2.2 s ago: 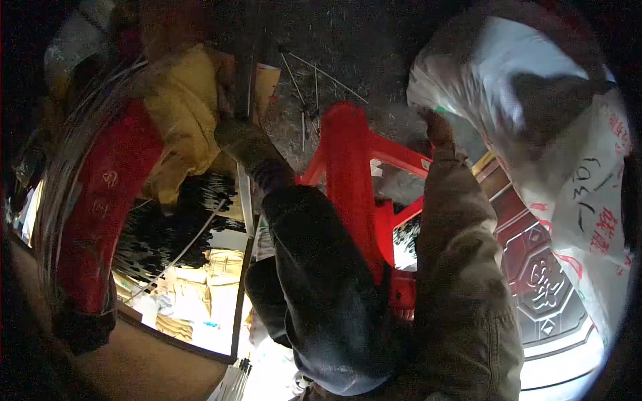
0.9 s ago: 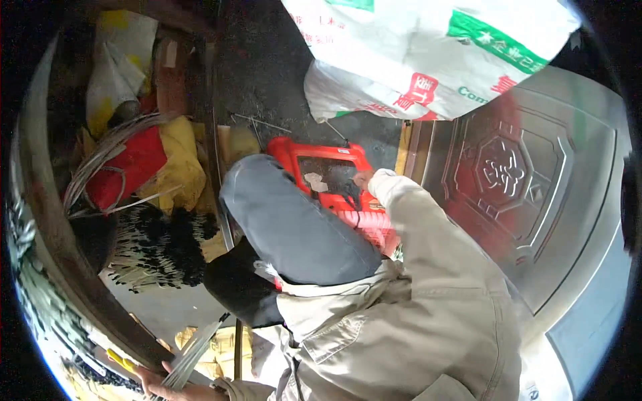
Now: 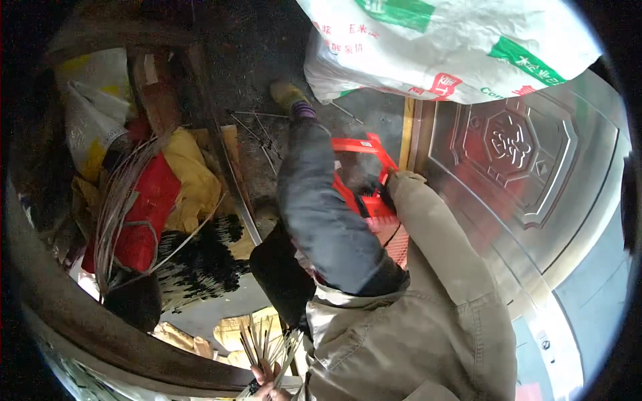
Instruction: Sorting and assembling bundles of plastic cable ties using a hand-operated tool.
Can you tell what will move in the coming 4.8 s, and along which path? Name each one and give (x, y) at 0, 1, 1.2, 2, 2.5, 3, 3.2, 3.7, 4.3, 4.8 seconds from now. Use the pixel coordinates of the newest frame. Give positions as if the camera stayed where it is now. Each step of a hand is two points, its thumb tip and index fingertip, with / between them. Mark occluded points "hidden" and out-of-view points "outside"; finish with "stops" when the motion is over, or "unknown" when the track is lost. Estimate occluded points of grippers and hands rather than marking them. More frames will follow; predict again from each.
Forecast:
bundle of white ribs with black tips: (267, 359) (269, 310) (275, 325) (289, 330) (286, 313) (288, 321) (291, 327) (330, 353) (336, 363) (313, 373)
single thin pale rod: (344, 110) (344, 110) (344, 110) hidden hidden hidden (325, 108) outside outside hidden
red plastic stool: (366, 185) (343, 185) stops
left hand: (180, 368)/(175, 358) (203, 312)/(202, 308) (239, 337)/(238, 330) (298, 350)/(291, 340) (299, 333)/(296, 324) (297, 347)/(292, 338) (301, 350)/(296, 343) (338, 349)/(332, 348) (345, 363)/(340, 358) (309, 386)/(292, 380)
right hand: (367, 148)/(368, 146) (346, 117)/(347, 111) (338, 139)/(335, 129) (326, 124)/(330, 114) (329, 129)/(332, 119) (336, 128)/(335, 110) (332, 164)/(323, 126) (358, 392)/outside outside (298, 199)/(280, 186)

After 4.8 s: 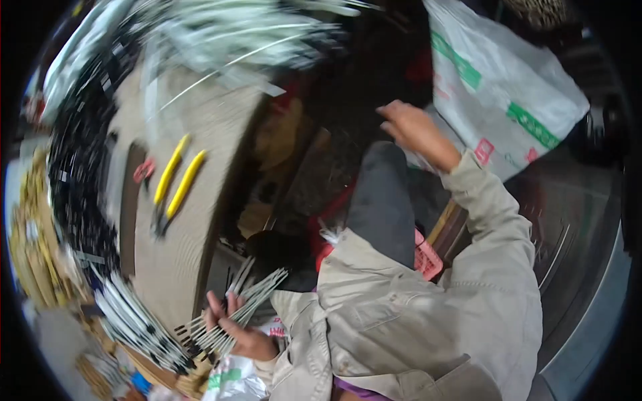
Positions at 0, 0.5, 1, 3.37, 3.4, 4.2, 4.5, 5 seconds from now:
bundle of white ribs with black tips: (236, 316) (241, 307) (242, 328) (233, 309) (236, 309) (265, 344) (256, 356) (234, 352)
jointed white rib with black connectors: (361, 126) (361, 126) (361, 126) (429, 111) (432, 108) (284, 336) (225, 388) (210, 386)
left hand: (217, 323)/(204, 306) (198, 315)/(181, 303) (165, 294)/(154, 286) (219, 312)/(208, 299) (224, 314)/(214, 299) (276, 334)/(265, 324) (259, 355)/(242, 344) (222, 349)/(214, 339)
right hand: (385, 126)/(381, 114) (365, 161)/(359, 153) (354, 152)/(344, 150) (424, 157)/(421, 150) (429, 160)/(425, 152) (367, 277)/(342, 286) (293, 321)/(261, 338) (284, 309)/(248, 329)

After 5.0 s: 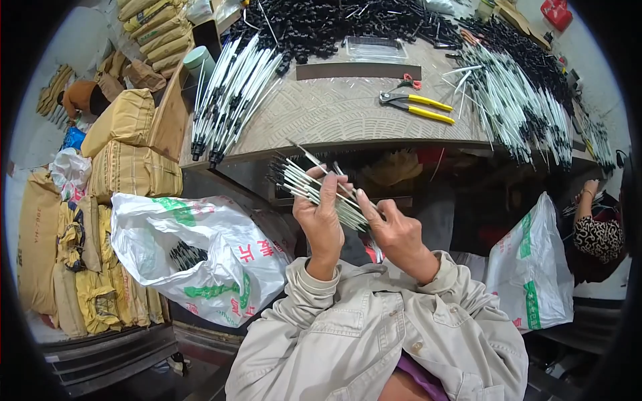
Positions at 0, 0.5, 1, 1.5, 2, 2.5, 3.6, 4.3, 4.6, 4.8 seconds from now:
bundle of white ribs with black tips: (321, 192) (357, 170) (385, 179) (386, 175) (362, 181) (363, 239) (349, 137) (354, 127) stops
thin straight metal wire: hidden hidden hidden hidden hidden hidden hidden (383, 114) (374, 110) (369, 112)
left hand: (327, 177)/(325, 167) (368, 167)/(373, 147) (400, 188)/(406, 178) (403, 185)/(405, 177) (412, 197)/(425, 177) (403, 253)/(427, 228) (365, 163)/(372, 152) (363, 141)/(370, 136) (364, 138)/(369, 135) (358, 139)/(361, 133)
right hand: (378, 219)/(362, 194) (445, 186)/(433, 182) (389, 181)/(386, 163) (394, 172)/(390, 161) (397, 197)/(345, 204) (419, 199)/(356, 174) (373, 62)/(370, 63) (396, 119)/(388, 102) (390, 124)/(387, 102) (389, 123)/(384, 105)

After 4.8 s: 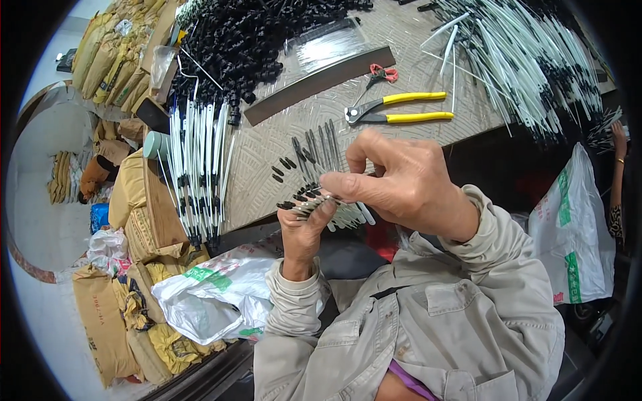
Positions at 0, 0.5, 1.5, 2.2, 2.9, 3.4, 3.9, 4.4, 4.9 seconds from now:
thin straight metal wire: (317, 190) hidden hidden (313, 204) (311, 205) (305, 208) (299, 210) (293, 213) (324, 202)
left hand: (328, 202)/(331, 188) (328, 202)/(334, 198) (328, 205)/(341, 197) (320, 212)/(336, 190) (319, 210)/(338, 195) (329, 207)/(336, 215) (309, 218)/(334, 179) (310, 219)/(335, 185) (350, 208)/(350, 193)
right hand: (353, 185)/(331, 179) (356, 188)/(326, 182) (354, 193)/(315, 182) (351, 197)/(323, 191) (347, 209)/(333, 194) (331, 218)/(292, 203) (338, 202)/(296, 199) (340, 208)/(297, 198) (349, 144)/(320, 126)

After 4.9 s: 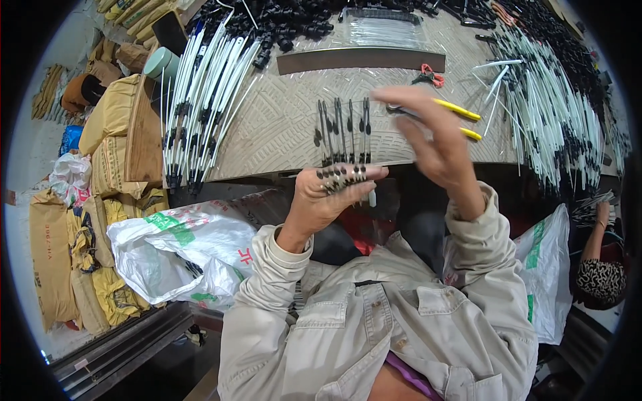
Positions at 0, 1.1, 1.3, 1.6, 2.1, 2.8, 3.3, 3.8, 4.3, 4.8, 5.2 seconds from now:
thin straight metal wire: (343, 174) (354, 173) (345, 178) (345, 176) (348, 175) (356, 179) (343, 175) (336, 179) (329, 184) (328, 183) (335, 189)
thin straight metal wire: hidden hidden (385, 125) (381, 120) (380, 117) (378, 120) (368, 119) (366, 122) (359, 121) (352, 119) (349, 125)
left hand: (369, 188)/(373, 173) (371, 191)/(378, 172) (368, 191)/(377, 176) (366, 188)/(375, 174) (369, 187)/(378, 173) (370, 194)/(378, 176) (362, 186)/(375, 176) (362, 191)/(369, 179) (355, 194)/(364, 183) (362, 197)/(371, 177) (359, 199)/(373, 181)
right hand: (398, 124)/(379, 96) (385, 8)/(380, 5) (398, 113)/(393, 100) (404, 133)/(389, 117) (408, 129)/(394, 111) (397, 127)/(379, 113) (376, 127)/(357, 112) (375, 123)/(367, 112) (360, 126)/(344, 113) (360, 123)/(357, 117) (367, 127)/(363, 118)

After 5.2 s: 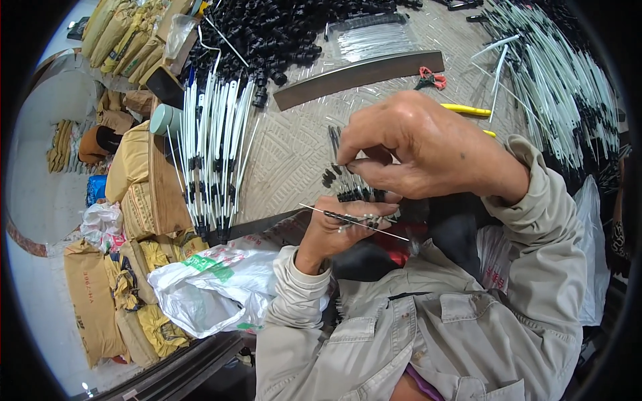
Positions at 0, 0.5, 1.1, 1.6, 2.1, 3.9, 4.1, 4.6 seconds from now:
thin straight metal wire: (354, 222) (337, 229) (342, 218) (342, 217) (344, 213) (345, 207) (348, 207) (352, 205)
thin straight metal wire: (351, 166) (331, 174) (331, 165) (328, 169) (327, 168) (330, 159) stops
left hand: (379, 227)/(390, 207) (372, 232)/(381, 212) (369, 231)/(385, 212) (366, 233)/(381, 212) (371, 231)/(383, 208) (372, 225)/(384, 206) (373, 225)/(385, 206) (380, 225)/(391, 207)
right hand: (369, 164)/(364, 156) (344, 176)/(326, 172) (341, 170)/(339, 161) (341, 175)/(314, 169) (333, 169)/(321, 163) (336, 165)/(313, 153) (338, 166)/(311, 156) (325, 164)/(322, 155)

